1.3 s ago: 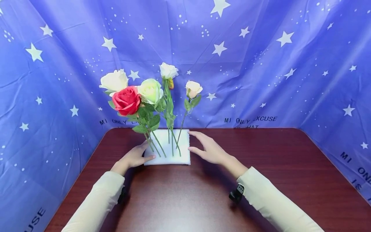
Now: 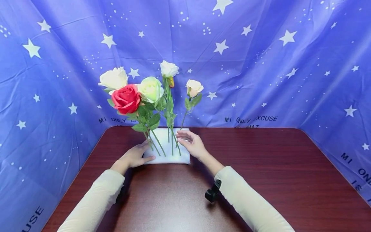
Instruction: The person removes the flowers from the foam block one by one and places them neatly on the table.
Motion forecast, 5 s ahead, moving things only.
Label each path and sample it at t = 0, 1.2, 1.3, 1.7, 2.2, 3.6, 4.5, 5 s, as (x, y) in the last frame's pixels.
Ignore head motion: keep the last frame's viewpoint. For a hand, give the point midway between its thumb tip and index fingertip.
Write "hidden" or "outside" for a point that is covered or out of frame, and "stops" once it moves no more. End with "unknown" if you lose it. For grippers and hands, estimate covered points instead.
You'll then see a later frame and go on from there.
pale green rose: (161, 108) (161, 108) (161, 108) (161, 110) (161, 110) (182, 115) (188, 111) (194, 111)
right hand: (180, 137) (175, 134) (175, 134) (174, 134) (174, 134) (183, 137) (187, 136) (190, 136)

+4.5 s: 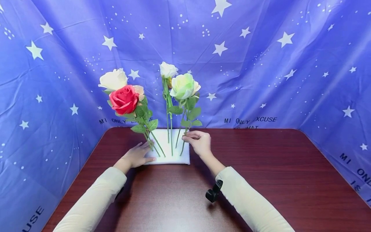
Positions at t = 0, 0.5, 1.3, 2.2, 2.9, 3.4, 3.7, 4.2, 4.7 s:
pale green rose: (188, 111) (194, 112) (206, 111) (210, 111) (215, 112) (219, 112) (227, 108) (235, 106) (233, 114)
right hand: (187, 137) (190, 136) (194, 135) (197, 134) (199, 135) (200, 132) (208, 129) (219, 131) (228, 138)

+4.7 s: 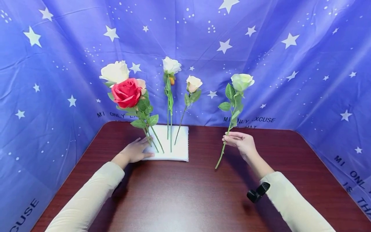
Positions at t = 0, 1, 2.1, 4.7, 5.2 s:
pale green rose: (235, 113) (242, 127) (268, 137) (270, 151) (269, 152)
right hand: (229, 137) (245, 149) (274, 157) (277, 159) (257, 152)

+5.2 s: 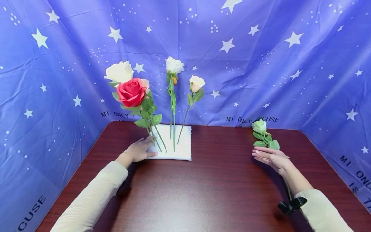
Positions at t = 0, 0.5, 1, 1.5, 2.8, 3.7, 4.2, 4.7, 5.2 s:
yellow-orange tulip: (174, 108) (174, 108) (174, 108) (174, 108) (175, 110) (182, 113) (187, 114) (189, 114) (192, 113)
right hand: (260, 151) (234, 144) (215, 140) (197, 139) (178, 137) (178, 132) (181, 133) (182, 133) (184, 131)

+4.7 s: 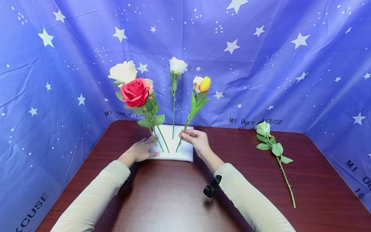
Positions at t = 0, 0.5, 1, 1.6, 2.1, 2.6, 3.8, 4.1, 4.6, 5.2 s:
yellow-orange tulip: (192, 115) (195, 114) (203, 112) (217, 117) (222, 127) (230, 137) (257, 154) (261, 159) (264, 161) (259, 159)
right hand: (185, 133) (187, 131) (196, 132) (212, 136) (222, 145) (234, 154) (263, 165) (265, 171) (269, 170) (268, 162)

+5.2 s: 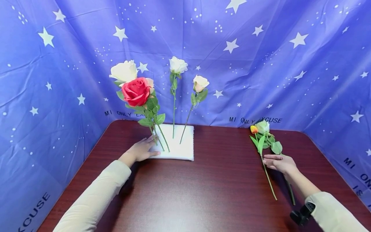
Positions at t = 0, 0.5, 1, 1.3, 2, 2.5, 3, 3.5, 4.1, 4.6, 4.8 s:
red rose: (148, 111) (148, 111) (148, 111) (148, 111) (148, 111) (149, 111) (159, 108) (171, 106) (176, 106) (179, 107) (180, 107)
right hand: (268, 160) (251, 153) (221, 144) (205, 140) (176, 137) (165, 140) (168, 139) (170, 137) (173, 136) (175, 135) (175, 135)

